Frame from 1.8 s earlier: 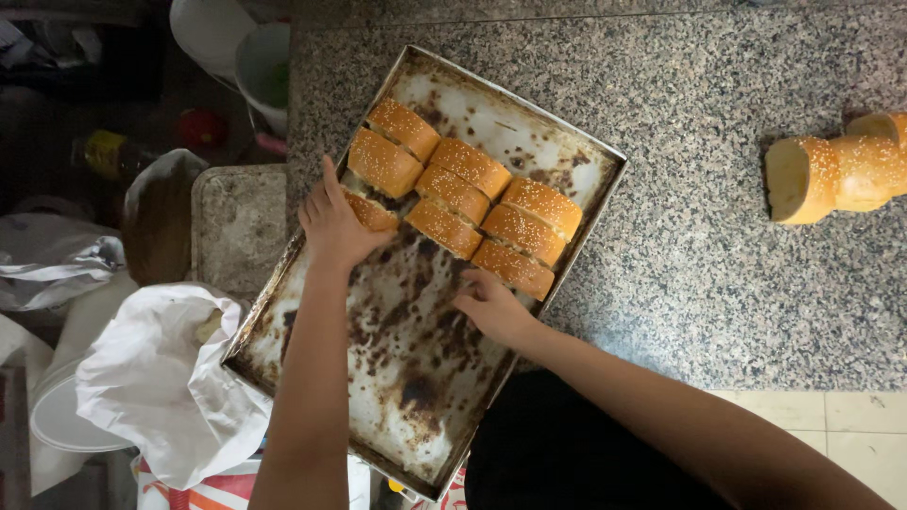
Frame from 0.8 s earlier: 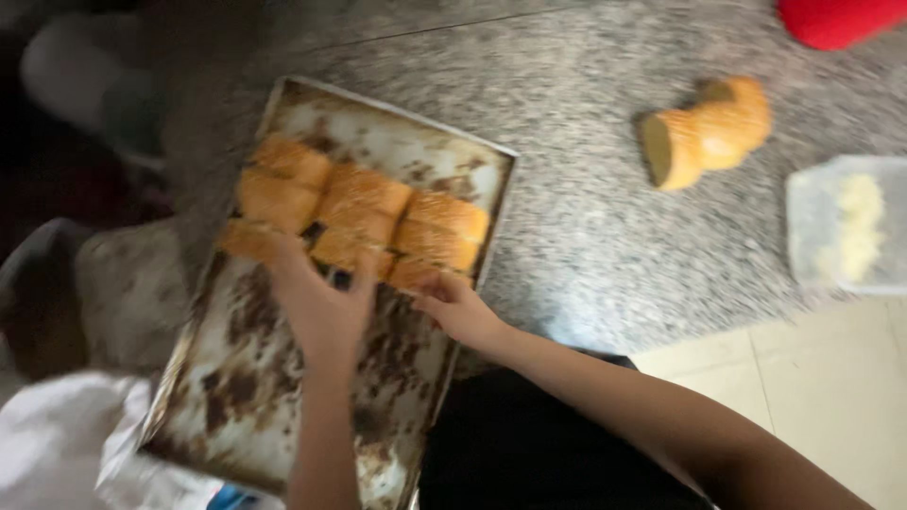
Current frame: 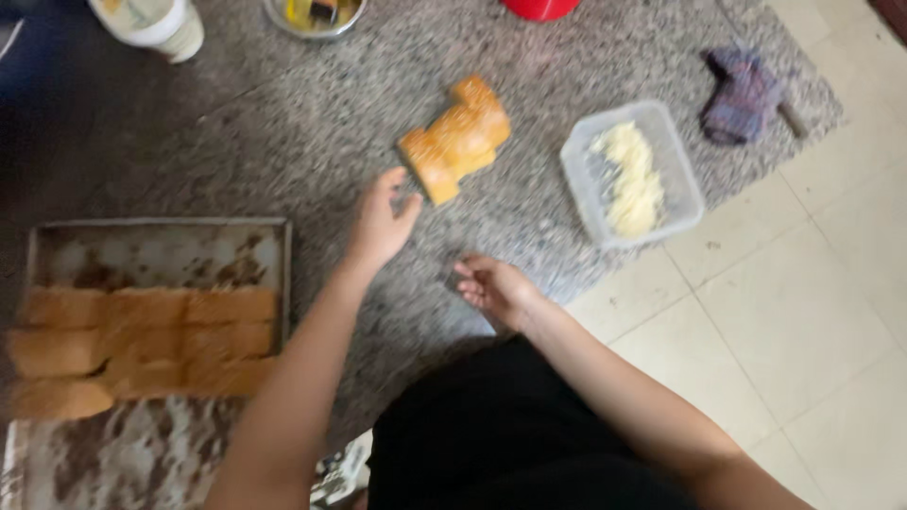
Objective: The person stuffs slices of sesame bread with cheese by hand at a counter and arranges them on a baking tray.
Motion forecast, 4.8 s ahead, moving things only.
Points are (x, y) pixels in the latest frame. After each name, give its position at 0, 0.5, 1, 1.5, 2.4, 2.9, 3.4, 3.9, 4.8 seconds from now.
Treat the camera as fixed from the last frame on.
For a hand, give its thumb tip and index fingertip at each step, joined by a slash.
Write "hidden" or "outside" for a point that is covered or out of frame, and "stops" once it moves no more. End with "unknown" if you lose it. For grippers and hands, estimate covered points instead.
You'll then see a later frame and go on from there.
sesame bread slice: (428, 166) (437, 171) (441, 181) (522, 199) (650, 183) (658, 159) (701, 146) (697, 157) (689, 161)
left hand: (416, 198)/(398, 172) (411, 151)/(405, 143) (422, 184)/(398, 163) (487, 192)/(500, 183) (592, 183)/(606, 169) (597, 147)/(638, 141) (636, 129)/(687, 123) (637, 140)/(681, 131) (629, 143)/(674, 134)
right hand: (470, 266)/(462, 259) (452, 201)/(438, 213) (466, 212)/(453, 217) (580, 250)/(566, 234) (648, 177)/(646, 174) (711, 144)/(696, 141) (733, 151)/(730, 145) (733, 137)/(734, 133) (722, 156)/(721, 145)

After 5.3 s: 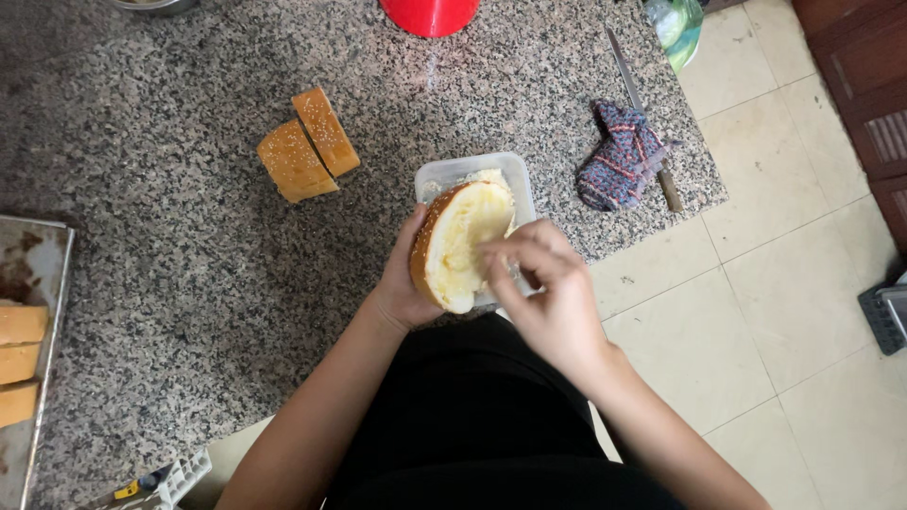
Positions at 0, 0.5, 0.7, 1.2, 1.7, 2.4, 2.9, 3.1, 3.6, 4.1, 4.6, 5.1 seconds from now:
sesame bread slice: (461, 245) (447, 248) (418, 246) (387, 254) (399, 247) (416, 243) (449, 228) (447, 217) (447, 219) (442, 225) stops
left hand: (417, 206)/(480, 203) (402, 206)/(468, 207) (373, 211)/(440, 207) (340, 225)/(405, 217) (352, 217)/(420, 209) (372, 215)/(435, 207) (404, 194)/(468, 184) (398, 187)/(463, 176) (399, 190)/(465, 183) (400, 192)/(462, 181) (400, 195)/(459, 194) (395, 196)/(456, 193)
right hand: (490, 266)/(481, 250) (511, 250)/(488, 237) (536, 219)/(522, 207) (480, 228)/(487, 226) (477, 240)/(480, 225) (483, 216)/(483, 207) (463, 267)/(459, 250) (455, 268)/(451, 254) (480, 281)/(442, 255) (492, 267)/(451, 219) (492, 259)/(452, 196) (505, 250)/(465, 190)

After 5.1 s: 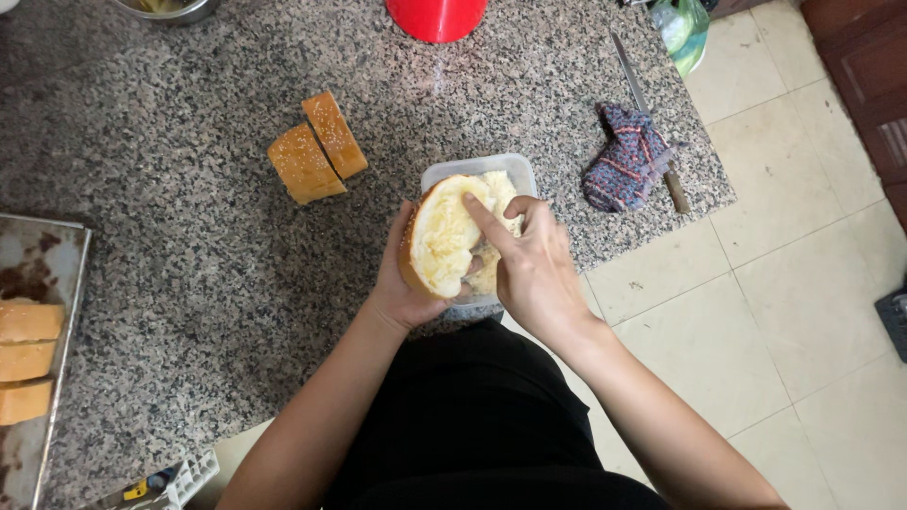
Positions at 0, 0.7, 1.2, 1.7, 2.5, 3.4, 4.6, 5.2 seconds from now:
sesame bread slice: (445, 237) (459, 222) (455, 266) (408, 267) (404, 260) (455, 248) (452, 243) (441, 239)
left hand: (404, 203)/(463, 200) (429, 225)/(434, 195) (458, 260)/(433, 192) (393, 241)/(416, 251) (374, 228)/(416, 219) (420, 207)/(472, 199) (420, 208)/(471, 204) (403, 204)/(457, 198)
right hand: (513, 258)/(472, 198) (488, 248)/(480, 222) (486, 251)/(463, 243) (492, 225)/(492, 216) (488, 231)/(488, 227) (465, 240)/(471, 230) (456, 280)/(461, 263) (468, 279)/(475, 263)

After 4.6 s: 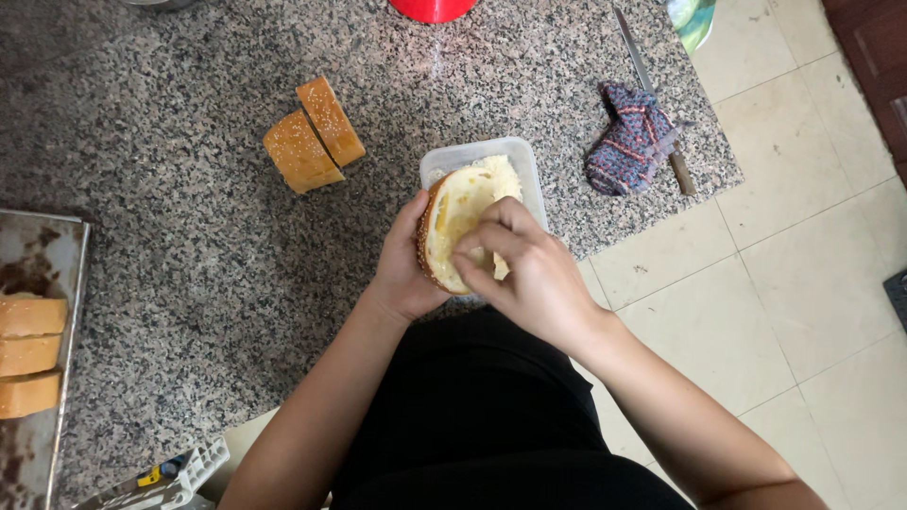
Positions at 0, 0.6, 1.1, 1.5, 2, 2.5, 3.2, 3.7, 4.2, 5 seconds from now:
sesame bread slice: (456, 228) (445, 224) (445, 221) (447, 225) (446, 229) (392, 229) (412, 234) (432, 230) (430, 230) (439, 234)
left hand: (422, 192)/(476, 187) (405, 188)/(462, 181) (405, 185)/(464, 181) (407, 189)/(467, 185) (409, 192)/(462, 184) (349, 201)/(405, 191) (375, 203)/(424, 196) (392, 195)/(446, 186) (390, 195)/(446, 186) (400, 197)/(454, 185)
right hand: (461, 267)/(465, 249) (472, 266)/(480, 249) (475, 266)/(468, 252) (479, 267)/(448, 246) (492, 226)/(465, 199) (484, 223)/(483, 220) (482, 204)/(489, 203) (469, 233)/(459, 218) (479, 250)/(455, 231) (466, 210)/(477, 197)

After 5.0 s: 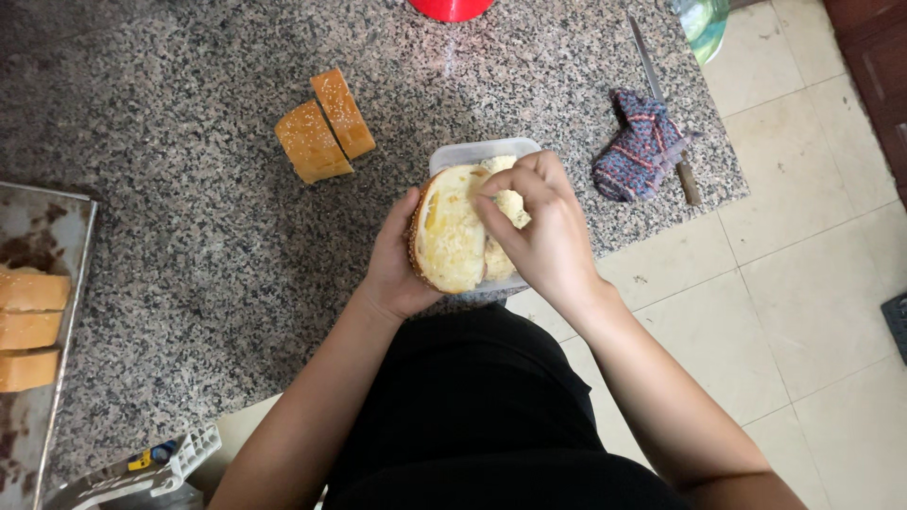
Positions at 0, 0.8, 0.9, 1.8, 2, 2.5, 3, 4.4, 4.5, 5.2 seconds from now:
sesame bread slice: (449, 228) (417, 240) (397, 251) (362, 291) (323, 305) (349, 293) (427, 271) (46, 427) outside outside
left hand: (413, 189)/(466, 180) (376, 204)/(428, 195) (357, 218)/(406, 206) (320, 263)/(365, 247) (275, 282)/(324, 256) (298, 272)/(342, 245) (385, 247)/(429, 223) outside/(0, 392) outside outside
right hand: (479, 205)/(491, 192) (469, 231)/(472, 223) (450, 259)/(452, 248) (494, 239)/(497, 236) (480, 234)/(487, 233) (487, 245)/(501, 240) (486, 229)/(495, 222) (91, 378)/(74, 383) outside outside

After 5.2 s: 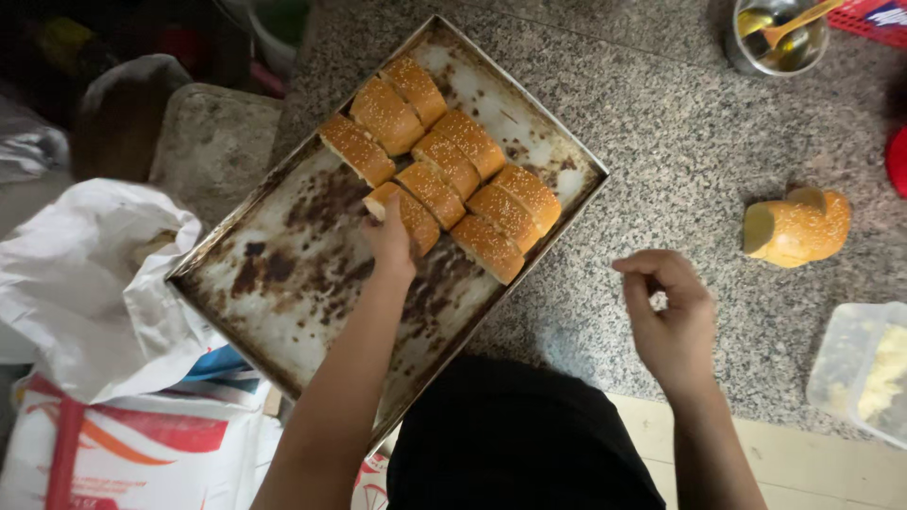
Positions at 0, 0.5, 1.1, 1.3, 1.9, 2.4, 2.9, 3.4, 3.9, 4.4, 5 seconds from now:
sesame bread slice: (829, 215) (829, 215) (829, 215) (829, 215) (829, 215) (821, 245) outside (820, 291) (858, 328) outside outside
left hand: (395, 195)/(367, 217) (392, 200)/(367, 217) (517, 211)/(472, 179) (654, 265)/(637, 222) (820, 247)/(803, 221) (833, 206)/(814, 203) outside (807, 280)/(788, 263) (831, 299)/(839, 294) (904, 334)/(899, 323) outside
right hand: (628, 274)/(619, 268) (604, 259)/(590, 251) (644, 285)/(636, 271) (701, 304)/(708, 284) (825, 288)/(813, 282) (813, 259)/(801, 267) outside (904, 392)/(902, 373) outside (893, 377)/(894, 377) outside

